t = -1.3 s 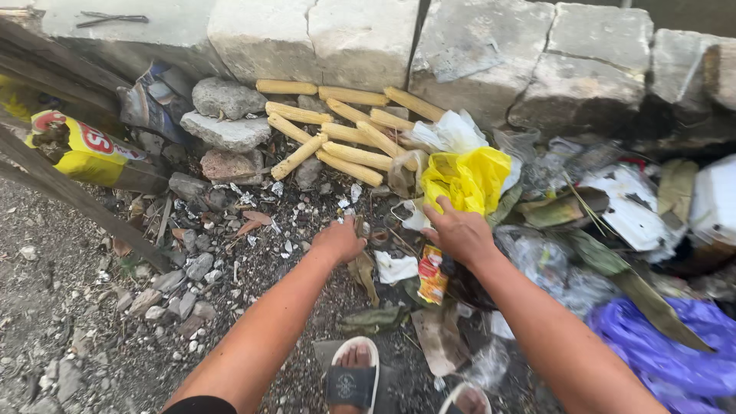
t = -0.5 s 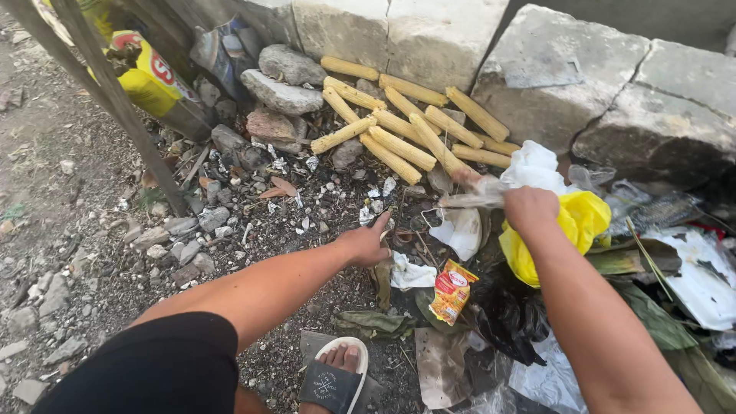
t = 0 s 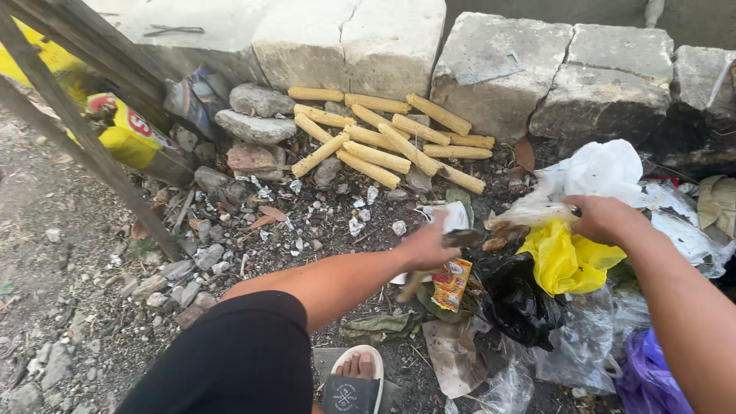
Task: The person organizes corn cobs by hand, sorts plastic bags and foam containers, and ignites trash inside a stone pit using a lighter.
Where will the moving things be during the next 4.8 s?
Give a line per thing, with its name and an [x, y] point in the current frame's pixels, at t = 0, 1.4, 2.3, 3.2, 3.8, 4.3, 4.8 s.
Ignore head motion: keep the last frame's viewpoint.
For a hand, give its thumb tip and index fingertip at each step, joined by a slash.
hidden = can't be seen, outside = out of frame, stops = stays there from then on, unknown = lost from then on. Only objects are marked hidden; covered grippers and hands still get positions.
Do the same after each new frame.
yellow plastic bag: [566, 256] [462, 156] stops
white plastic bag: [598, 175] [440, 108] stops
translucent plastic bag: [527, 212] [396, 177] [433, 206] stops
dried leaf wrapper: [416, 282] [412, 238] stops
orange snack wrapper: [451, 283] [413, 256] hidden hidden hidden hidden hidden
corn cob: [408, 149] [408, 149] hidden [335, 114] [278, 73] [250, 64] [250, 64]
corn cob: [439, 114] [439, 114] [439, 114] [439, 114] [439, 114] [439, 114] [404, 103]
left hand: [456, 254]/[445, 209] [265, 145]/[261, 141] [352, 144]/[360, 143] [325, 131]/[320, 118] [272, 67]/[275, 80] [293, 91]/[291, 90] [271, 103]/[269, 102]
right hand: [585, 230]/[564, 207] [395, 161]/[400, 153] [398, 138]/[399, 139] [323, 108]/[334, 99] [355, 114]/[366, 115] [419, 114]/[428, 112] [418, 108]/[420, 104]

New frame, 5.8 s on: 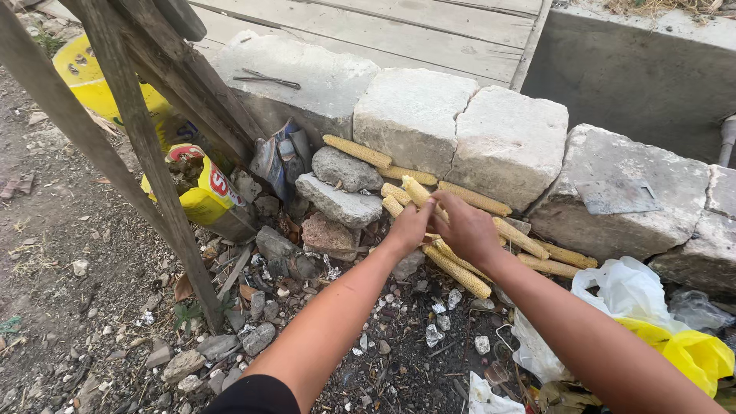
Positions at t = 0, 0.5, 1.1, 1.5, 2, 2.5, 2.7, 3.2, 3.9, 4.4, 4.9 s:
corn cob: [421, 195] [348, 149] [350, 142] stops
corn cob: [520, 238] [520, 238] [517, 231] [514, 217] [404, 182] [351, 147] stops
corn cob: [563, 254] [563, 254] [563, 254] [563, 254] [563, 254] [563, 254] [563, 254] [541, 240] [489, 197] [419, 165] hidden
corn cob: [403, 242] [403, 242] [403, 242] [403, 242] [403, 242] [403, 242] [403, 242] [420, 230] [420, 231] [419, 220] [420, 164]
left hand: [433, 202]/[432, 212] [349, 142]/[349, 151] [396, 188]/[392, 185] [437, 220]/[430, 215] [401, 175]/[390, 174] [364, 154]/[355, 147] [414, 175]/[411, 165] [411, 229]/[411, 223] [395, 239]/[396, 236] [388, 226]/[391, 220] [404, 197]/[421, 163]
right hand: [428, 213]/[435, 197] [531, 247]/[539, 241] [532, 256]/[542, 242] [522, 242]/[531, 229] [437, 224]/[449, 201] [582, 271]/[589, 266] [585, 257]/[581, 254] [558, 250]/[560, 248] [498, 216]/[506, 199] [445, 167]/[450, 155] [540, 261]/[543, 251]

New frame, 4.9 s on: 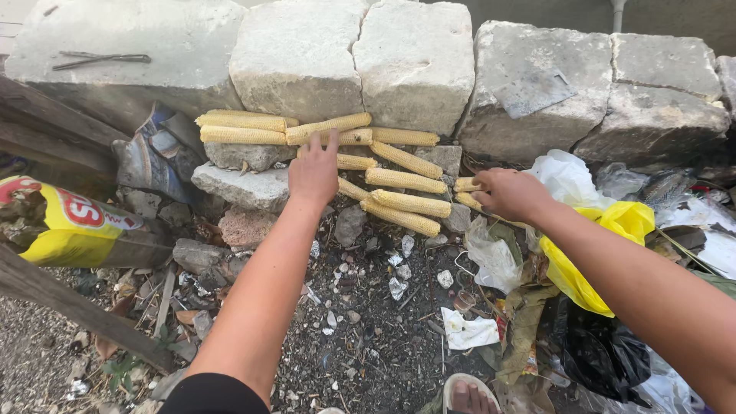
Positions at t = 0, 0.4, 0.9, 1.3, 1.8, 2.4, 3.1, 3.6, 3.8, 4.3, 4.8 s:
corn cob: [411, 204] [395, 203] [327, 114] [333, 121] stops
corn cob: [400, 217] [400, 217] [400, 217] [391, 212] [402, 207] [309, 127] [256, 113] stops
corn cob: [466, 184] [466, 184] [466, 184] [466, 184] [466, 184] [466, 191] [466, 198] [464, 189] [463, 188] [376, 163] [235, 167]
corn cob: [352, 190] [352, 190] [352, 190] [352, 190] [352, 190] [352, 190] [347, 210] [341, 191] [326, 191] stops
left hand: [323, 171]/[329, 127] [311, 197]/[310, 173] [290, 190]/[289, 171] [305, 165]/[301, 144] [300, 167]/[296, 129] [247, 181]/[228, 149] [344, 185]/[337, 175] [333, 204]/[339, 193] [320, 216]/[321, 205] [385, 170]/[369, 163] [187, 153]/[169, 161]
right hand: [477, 193]/[478, 182] [413, 215]/[411, 199] [341, 137]/[354, 128] [410, 229]/[409, 208] [415, 227]/[415, 202] [322, 155]/[323, 130] [476, 200]/[479, 189] [481, 188]/[473, 179] [480, 191]/[475, 179] [376, 180]/[383, 162] [466, 213]/[470, 203]

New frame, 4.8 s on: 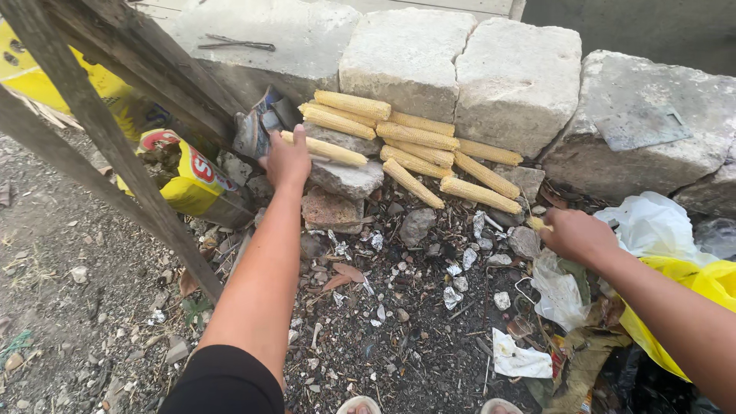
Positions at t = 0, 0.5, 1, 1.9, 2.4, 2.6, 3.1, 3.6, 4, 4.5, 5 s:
corn cob: [324, 148] [324, 147] [320, 153] [296, 147] [296, 137] stops
corn cob: [538, 224] [551, 232] [569, 196] [306, 130] [314, 126] stops
corn cob: [413, 183] [413, 183] [413, 183] [396, 178] [390, 177] [395, 175] [337, 104] [341, 109] stops
corn cob: [480, 194] [480, 194] [480, 194] [480, 194] [480, 194] [480, 194] [474, 192] [468, 189] [467, 188] [418, 148] [328, 117]
left hand: [297, 126]/[279, 130] [333, 147]/[313, 125] [315, 165]/[311, 145] [300, 175]/[294, 132] [354, 167]/[356, 151] [353, 159]/[350, 144] [347, 155]/[346, 133] [391, 151]/[390, 126] [392, 144]/[389, 121] [321, 123]/[306, 103] [330, 141]/[326, 113]
right hand: [543, 233]/[548, 224] [579, 256]/[586, 248] [589, 218]/[605, 204] [338, 140]/[344, 127] [393, 200]/[406, 185] [399, 192]/[408, 186] [354, 113]/[366, 83] [484, 174]/[490, 161] [481, 199]/[486, 179] [425, 161]/[435, 149] [409, 130]/[415, 126]

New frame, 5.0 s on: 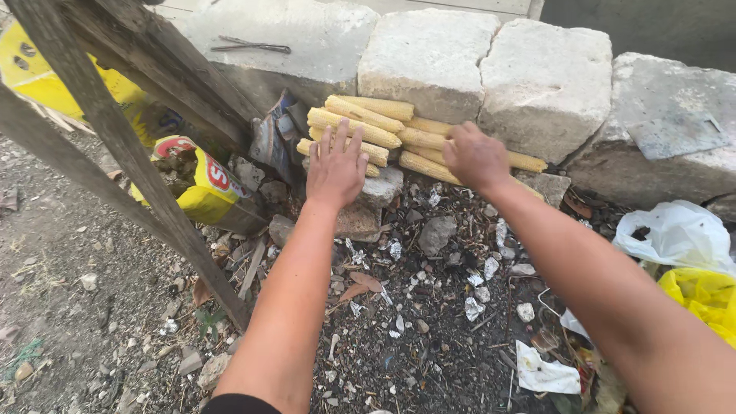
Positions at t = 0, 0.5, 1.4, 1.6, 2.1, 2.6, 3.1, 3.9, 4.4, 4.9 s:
corn cob: [504, 179] [503, 177] [352, 105] [372, 94] stops
corn cob: [523, 162] [523, 162] [523, 162] [523, 162] [490, 156] [499, 157] [482, 142] [355, 106] stops
left hand: [363, 157]/[358, 127] [410, 159]/[405, 133] [346, 171]/[335, 139] [347, 166]/[337, 133] [391, 165]/[386, 134] [383, 169]/[378, 137] [358, 164]/[347, 134] [358, 172]/[351, 148] [508, 189]/[513, 170] [482, 198]/[486, 183]
right hand: [448, 145]/[452, 140] [520, 198]/[529, 181] [373, 115]/[381, 85] [425, 122]/[429, 121] [508, 177]/[517, 160] [536, 172]/[537, 155] [500, 177]/[510, 162] [434, 168]/[451, 149] [609, 259]/[586, 204] [531, 333]/[541, 318]

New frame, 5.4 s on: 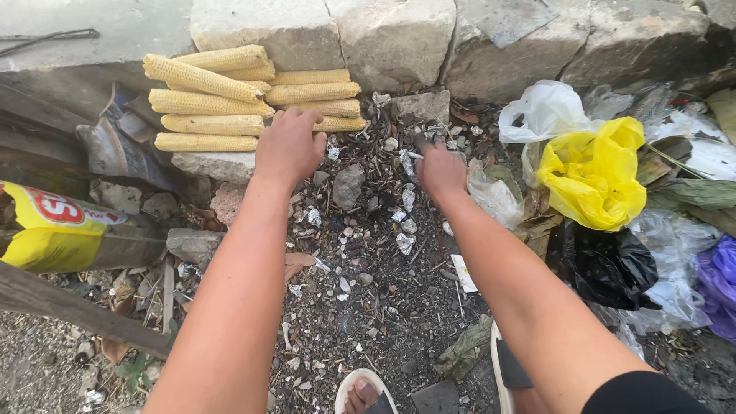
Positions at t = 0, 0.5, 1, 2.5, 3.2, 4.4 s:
small white lighter: [407, 162] [450, 165] [468, 180] [634, 331] hidden hidden
crumpled clear plastic: [620, 385] [620, 385] [620, 385] [620, 385] [681, 373] [683, 182]
left hand: [323, 137]/[318, 122] [359, 141]/[357, 126] [359, 145]/[359, 132] [493, 263]/[495, 251] [727, 378]/[685, 352] [701, 332]/[695, 328]
right hand: [418, 163]/[427, 154] [454, 170]/[458, 171] [468, 188]/[462, 187] [652, 317]/[637, 317] outside outside/[731, 243]

